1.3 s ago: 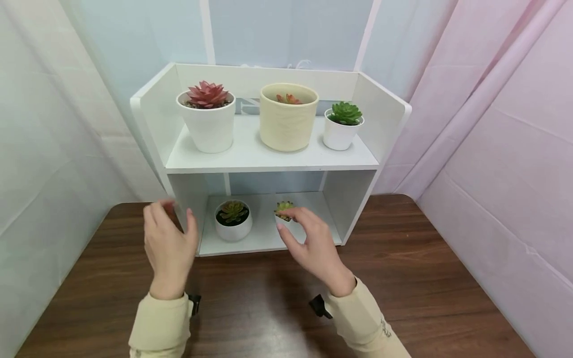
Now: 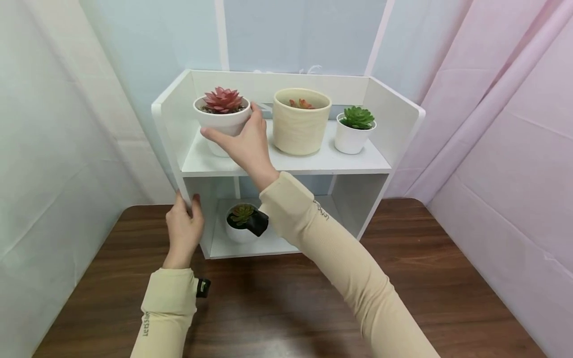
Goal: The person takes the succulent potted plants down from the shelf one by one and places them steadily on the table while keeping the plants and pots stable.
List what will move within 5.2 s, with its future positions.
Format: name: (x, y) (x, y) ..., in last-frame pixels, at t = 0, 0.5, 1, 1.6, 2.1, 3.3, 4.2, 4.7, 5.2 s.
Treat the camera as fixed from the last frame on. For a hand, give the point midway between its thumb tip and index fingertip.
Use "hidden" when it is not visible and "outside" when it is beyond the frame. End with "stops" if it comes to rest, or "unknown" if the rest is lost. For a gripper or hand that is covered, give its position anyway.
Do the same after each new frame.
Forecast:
white pot with pink-red succulent: (224, 119) (223, 119) (223, 119) (226, 123) (231, 129) (231, 171) (242, 211) (248, 228) (252, 238)
right hand: (231, 113) (226, 112) (227, 114) (229, 118) (234, 125) (233, 167) (244, 214) (249, 230) (253, 241)

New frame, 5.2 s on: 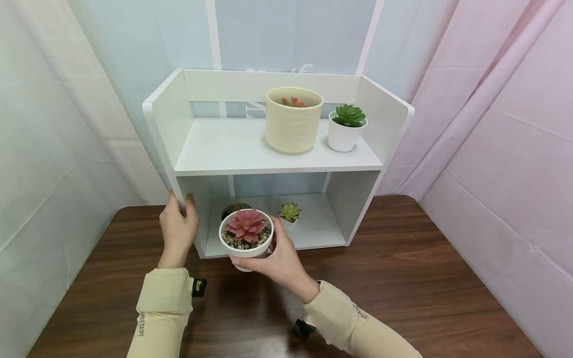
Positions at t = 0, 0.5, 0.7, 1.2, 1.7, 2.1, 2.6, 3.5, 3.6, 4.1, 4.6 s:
white pot with pink-red succulent: (246, 237) (247, 245) (245, 251) (242, 258) (241, 262) (241, 264) (242, 267) stops
right hand: (248, 239) (249, 248) (247, 255) (245, 260) (244, 266) (244, 268) (244, 271) (252, 271) (254, 266) (270, 229) (288, 200)

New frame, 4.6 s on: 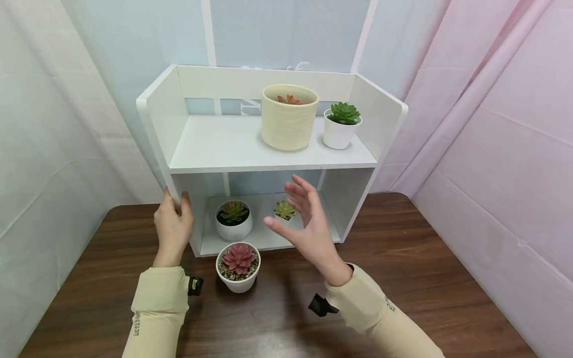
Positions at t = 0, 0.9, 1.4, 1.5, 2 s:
right hand: (284, 197) (299, 150) (305, 134) (304, 132) (302, 123)

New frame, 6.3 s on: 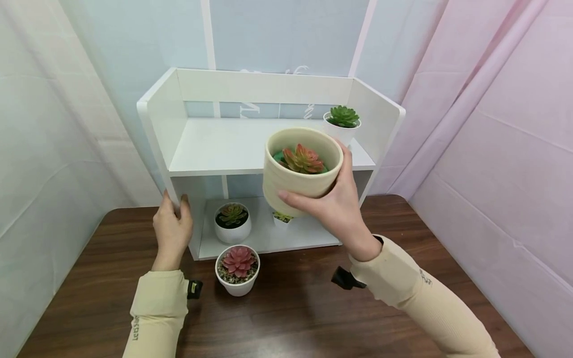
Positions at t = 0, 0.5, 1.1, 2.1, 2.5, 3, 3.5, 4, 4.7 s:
large cream pot with orange succulent: (302, 172) (308, 201) (305, 226) (296, 255) (294, 258) (292, 262) (291, 263) stops
right hand: (307, 165) (313, 200) (310, 227) (303, 255) (300, 259) (298, 263) stops

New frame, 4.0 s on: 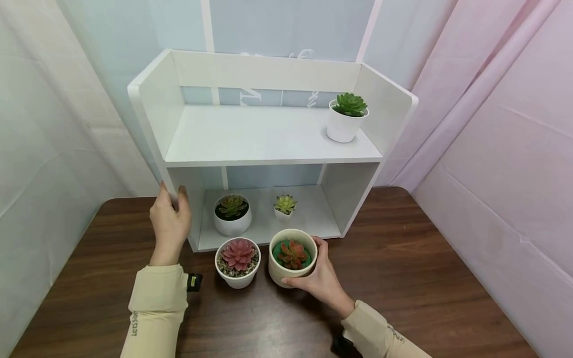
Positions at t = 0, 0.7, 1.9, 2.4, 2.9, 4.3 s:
right hand: (300, 260) (302, 259) (330, 213) (345, 190) (360, 160) (360, 110)

